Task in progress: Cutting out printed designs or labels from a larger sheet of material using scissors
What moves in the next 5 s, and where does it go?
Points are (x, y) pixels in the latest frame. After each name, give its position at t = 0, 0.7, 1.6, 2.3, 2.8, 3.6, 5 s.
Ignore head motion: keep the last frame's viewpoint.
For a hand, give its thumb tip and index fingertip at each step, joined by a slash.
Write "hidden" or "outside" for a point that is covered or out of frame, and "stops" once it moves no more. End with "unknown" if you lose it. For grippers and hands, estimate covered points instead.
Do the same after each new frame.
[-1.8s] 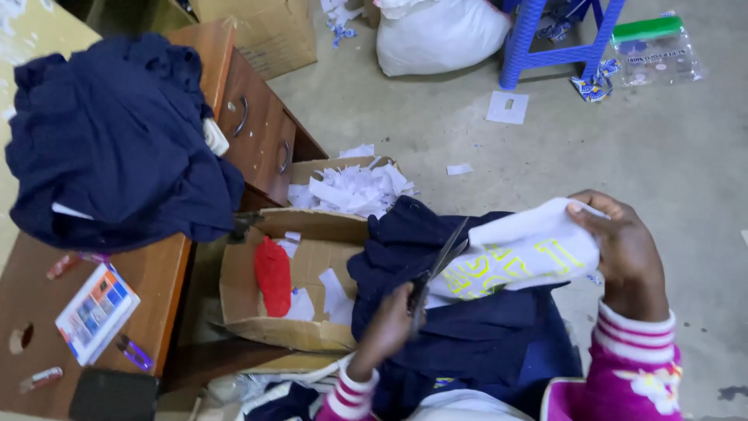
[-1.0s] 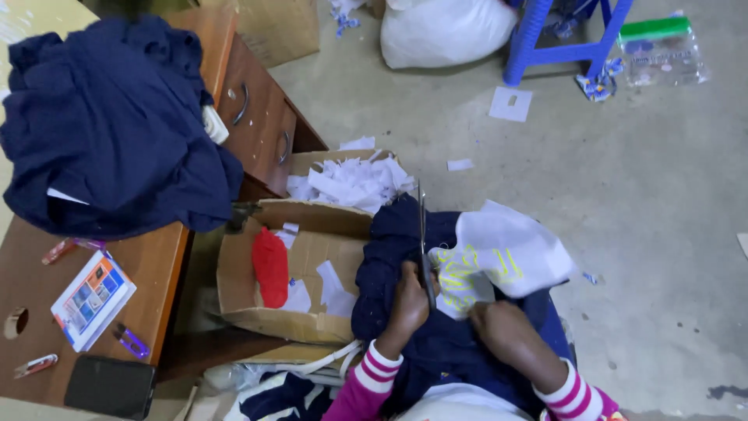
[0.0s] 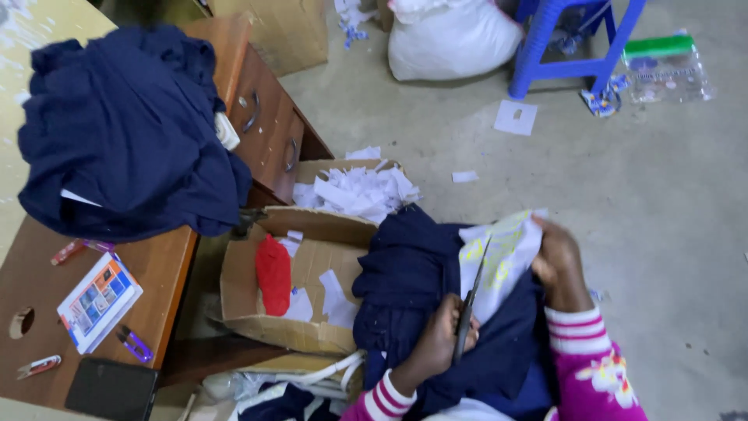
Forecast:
large black-handled scissors: (471, 296) (409, 272) (432, 253) (472, 251) (433, 247) (422, 248) (486, 244)
white backing sheet with yellow lettering: (497, 260) (501, 284) (496, 301) (492, 308) (488, 302) (485, 299) (495, 301)
navy garment: (427, 292) (434, 298) (407, 280) (408, 277) (406, 272) (405, 272) (412, 274)
left hand: (478, 334)/(468, 317) (439, 302)/(440, 293) (444, 283)/(435, 270) (453, 281)/(445, 268) (440, 270)/(425, 262) (439, 272)/(424, 262) (496, 283)/(482, 269)
right hand: (530, 220)/(516, 216) (596, 247)/(536, 233) (530, 292)/(534, 292) (518, 304)/(548, 325) (529, 295)/(548, 312) (461, 298)/(446, 275) (542, 285)/(551, 284)

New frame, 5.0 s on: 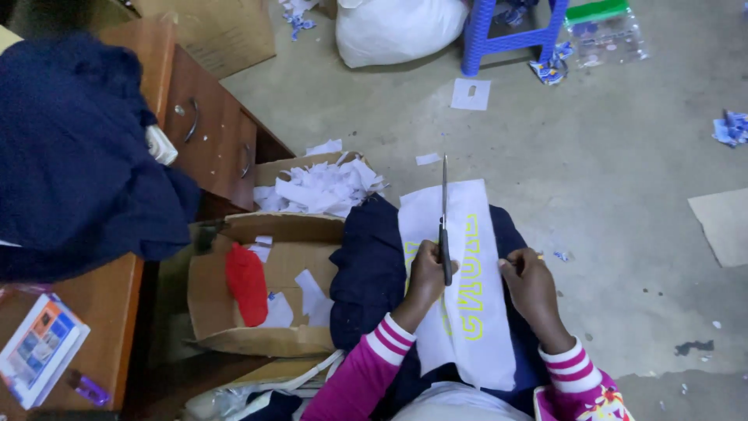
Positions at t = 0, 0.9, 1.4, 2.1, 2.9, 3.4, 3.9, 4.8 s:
large black-handled scissors: (444, 228) (492, 237) (444, 226) (301, 185) (302, 250) (391, 344) (367, 361) (373, 348)
white backing sheet with yellow lettering: (458, 283) (460, 277) (463, 275) (446, 267) (443, 255) (456, 243) (442, 251) (433, 276)
navy garment: (374, 269) (374, 269) (374, 269) (374, 269) (374, 269) (381, 271) (367, 270) (359, 271)
long white backing strip: (450, 306) (469, 319) (460, 234) (327, 206) hidden hidden hidden hidden
left hand: (458, 266)/(443, 254) (473, 269)/(461, 252) (470, 257)/(457, 246) (329, 194)/(322, 191) (327, 270)/(315, 263) (382, 386)/(377, 363) (366, 401)/(355, 376) (368, 394)/(357, 382)
right hand: (500, 261)/(509, 259) (502, 264)/(505, 271) (560, 251)/(556, 250) (473, 234)/(458, 234) (472, 313)/(468, 310) (434, 278)/(428, 266) (408, 290)/(397, 285) (393, 341)/(390, 307)

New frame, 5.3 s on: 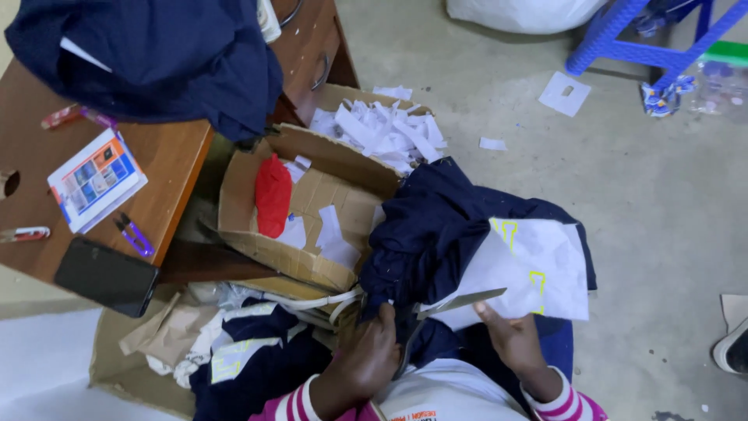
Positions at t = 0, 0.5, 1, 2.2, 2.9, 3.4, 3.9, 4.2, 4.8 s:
large black-handled scissors: (425, 313) (429, 316) (433, 306) (403, 117) (412, 186) (438, 263) (444, 227) (456, 201) (453, 298)
white backing sheet with yellow lettering: (526, 271) (527, 276) (526, 279) (523, 214) (501, 263) (496, 267) (513, 244) (521, 248) (547, 222)
navy garment: (432, 232) (435, 230) (443, 228) (459, 236) (454, 218) (451, 214) (484, 203) (496, 222) (486, 212)
white backing offcuts: hidden hidden hidden (573, 307) (561, 386) (549, 323) (548, 335) (534, 351) (503, 305)
left hand: (393, 347)/(389, 316) (401, 353)/(398, 335) (406, 336)/(402, 323) (439, 168)/(413, 142) (415, 217)/(394, 207) (431, 294)/(422, 276) (468, 265)/(442, 239) (472, 228)/(454, 211) (440, 347)/(433, 330)
right hand: (477, 305)/(485, 276) (462, 335)/(461, 314) (475, 351)/(455, 340) (575, 288)/(589, 297) (527, 358)/(541, 358) (541, 324)/(540, 289) (536, 302)/(532, 310) (510, 304)/(506, 306) (532, 255)/(518, 263)

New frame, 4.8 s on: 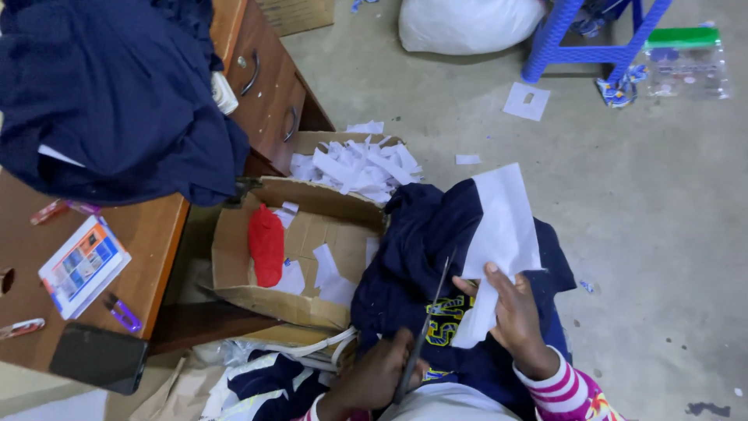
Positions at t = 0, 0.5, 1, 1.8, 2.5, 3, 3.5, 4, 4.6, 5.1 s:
large black-handled scissors: (427, 323) (426, 336) (436, 326) (434, 319) (427, 314) (432, 310) (426, 301) (443, 230) (253, 394) (325, 268)
white backing sheet with yellow lettering: (500, 234) (490, 245) (507, 265) (487, 284) (473, 283) (474, 277) (465, 269) (451, 242) (271, 407) hidden
navy garment: (444, 234) (432, 238) (435, 240) (432, 240) (425, 240) (426, 238) (423, 229) (423, 218) (255, 369) hidden
white backing offcuts: (475, 322) (456, 334) (464, 355) (456, 369) (452, 369) (478, 355) (469, 341) (499, 323) (518, 256) (390, 187)
left hand: (420, 374)/(412, 358) (416, 386)/(407, 369) (421, 367)/(412, 357) (425, 360)/(415, 342) (400, 351)/(402, 329) (405, 353)/(401, 330) (428, 331)/(414, 320) (416, 253)/(412, 233) (236, 412)/(220, 393) (324, 281)/(335, 288)
right hand: (491, 268)/(482, 278) (472, 293)/(459, 290) (472, 331)/(480, 304) (460, 328)/(458, 322) (454, 334)/(457, 317) (470, 311)/(493, 324) (461, 335)/(473, 343) (512, 310)/(507, 309) (529, 244)/(530, 247) (400, 177)/(401, 177)

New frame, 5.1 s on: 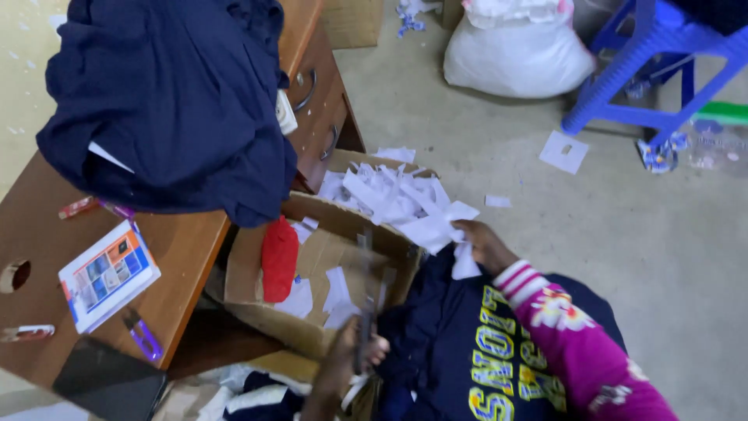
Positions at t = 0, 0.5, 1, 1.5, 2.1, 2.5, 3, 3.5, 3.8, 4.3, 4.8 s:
large black-handled scissors: (366, 310) (364, 320) (458, 311) (408, 303) (445, 319) (446, 333) (500, 331) (494, 337) (471, 320) outside (538, 374)
navy garment: (497, 345) (497, 345) (522, 344) (506, 364) (506, 358) (508, 355) (504, 360) (498, 357) (511, 353) (510, 348) (523, 362)
white backing offcuts: (444, 232) (414, 178) hidden hidden hidden hidden hidden hidden hidden hidden hidden
left hand: (363, 324)/(374, 333) (372, 342)/(358, 334) (451, 338)/(434, 325) (425, 330)/(410, 326) (454, 354)/(430, 333) (467, 378)/(445, 360) (544, 379)/(525, 350) (526, 390)/(510, 355) (508, 382)/(494, 354) outside outside/(547, 403)
right hand: (452, 220)/(453, 220) (425, 225)/(419, 216) (587, 270)/(610, 274) (569, 331)/(556, 309) (560, 366)/(546, 339) (612, 352)/(609, 363) (622, 383)/(606, 349) (555, 396)/(564, 414) (637, 388)/(634, 382) (561, 391)/(550, 392) (575, 377)/(555, 364)

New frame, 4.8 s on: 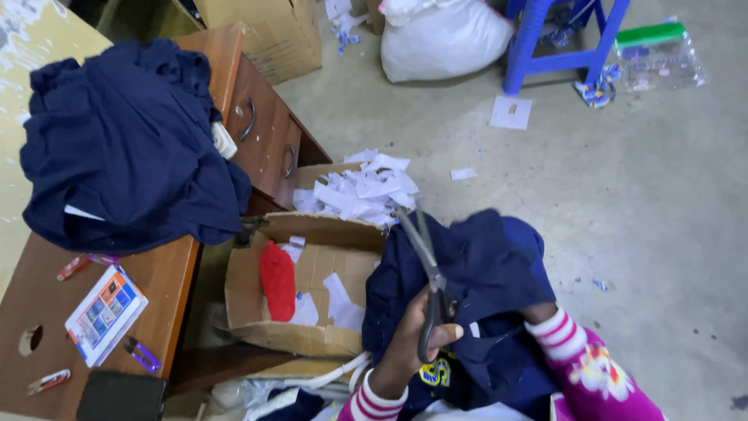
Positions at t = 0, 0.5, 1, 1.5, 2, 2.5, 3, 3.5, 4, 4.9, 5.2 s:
large black-handled scissors: (436, 283) (372, 249) (398, 280) (404, 267) (416, 269) (415, 256) (378, 251) (396, 265) (360, 256) (382, 322) (352, 277)
navy garment: (462, 292) (448, 313) (446, 310) (423, 316) (421, 305) (418, 305) (414, 260) (388, 265) (413, 257) (449, 256) hidden
white backing sheet with yellow lettering: hidden (489, 292) (445, 244) (452, 264) (510, 276) (505, 261) (453, 254) (442, 294) (442, 281) (432, 309) (418, 303)
left hand: (461, 328)/(450, 305) (402, 275)/(386, 265) (423, 305)/(408, 283) (409, 276)/(404, 277) (417, 292)/(410, 271) (430, 285)/(417, 267) (384, 267)/(377, 263) (407, 289)/(390, 274) (386, 294)/(377, 270) (379, 352)/(363, 338) (368, 304)/(346, 300)
right hand: (457, 273)/(443, 269) (531, 300)/(508, 282) (477, 254)/(465, 239) (485, 237)/(474, 235) (559, 247)/(565, 259) (438, 289)/(429, 271) (461, 287)/(444, 284) (487, 302)/(464, 303) (500, 298)/(471, 293) (478, 301)/(465, 296) (448, 305)/(443, 282)

